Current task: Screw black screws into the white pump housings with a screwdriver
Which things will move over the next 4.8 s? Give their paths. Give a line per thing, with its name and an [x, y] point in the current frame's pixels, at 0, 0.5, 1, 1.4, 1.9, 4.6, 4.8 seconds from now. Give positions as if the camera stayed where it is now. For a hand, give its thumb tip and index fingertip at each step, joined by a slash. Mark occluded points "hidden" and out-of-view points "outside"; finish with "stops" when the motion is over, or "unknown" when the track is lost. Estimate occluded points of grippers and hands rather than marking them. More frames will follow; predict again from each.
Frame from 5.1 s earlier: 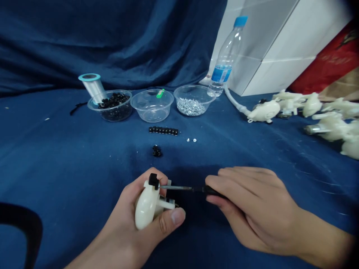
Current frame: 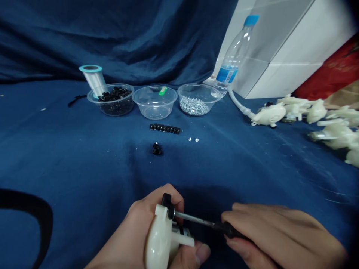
white plastic pump housing: hidden [161, 246] [155, 229] [153, 235] [162, 251] hidden [172, 241]
black-handled screwdriver: [224, 228] [220, 223] [216, 218] [213, 214] [225, 231] hidden hidden

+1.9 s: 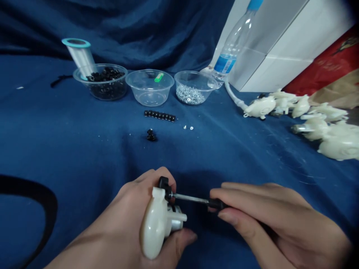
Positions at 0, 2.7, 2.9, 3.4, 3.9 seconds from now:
white plastic pump housing: [156, 223] hidden [166, 215] [152, 225] [154, 231]
black-handled screwdriver: [216, 204] hidden hidden [210, 213] [212, 225]

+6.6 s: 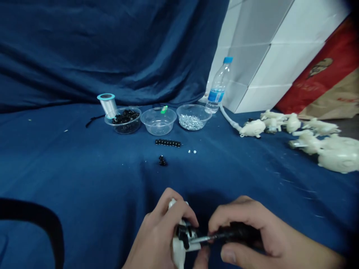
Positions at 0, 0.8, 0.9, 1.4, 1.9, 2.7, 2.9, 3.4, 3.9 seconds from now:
white plastic pump housing: [179, 241] [174, 223] [174, 223] [173, 224] [174, 229] [177, 231] [184, 247] [191, 253] [195, 254]
black-handled screwdriver: [224, 235] [219, 218] [219, 219] [218, 224] [217, 228] [235, 213] [233, 227] [228, 229] [220, 236]
left hand: [191, 251]/[193, 232] [187, 233]/[192, 194] [187, 232]/[186, 184] [184, 239]/[186, 207] [182, 237]/[188, 200] [192, 246]/[197, 203] outside/[204, 201] [209, 265]/[202, 197] [205, 255]/[207, 195]
right hand: [219, 243]/[209, 235] [210, 223]/[205, 213] [211, 223]/[205, 214] [208, 227]/[204, 230] [211, 230]/[203, 231] [215, 221]/[218, 221] [209, 234]/[204, 219] [207, 254]/[206, 242] [203, 256]/[197, 242]

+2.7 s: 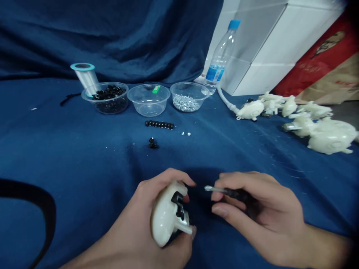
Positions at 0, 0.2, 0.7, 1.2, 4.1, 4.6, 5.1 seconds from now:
white plastic pump housing: [167, 214] [175, 230] [183, 235] [187, 237] hidden hidden hidden
black-handled screwdriver: [236, 194] [232, 209] [226, 211] [218, 220] [189, 213] [192, 200] [206, 179]
left hand: [184, 228]/[191, 185] [200, 253]/[199, 182] [201, 245]/[196, 178] [197, 237]/[202, 176] unknown
right hand: [212, 203]/[215, 203] [204, 218]/[200, 202] [200, 238]/[201, 227] [196, 241]/[191, 228] [189, 252]/[179, 231] [198, 207]/[184, 214] [213, 180]/[191, 173]

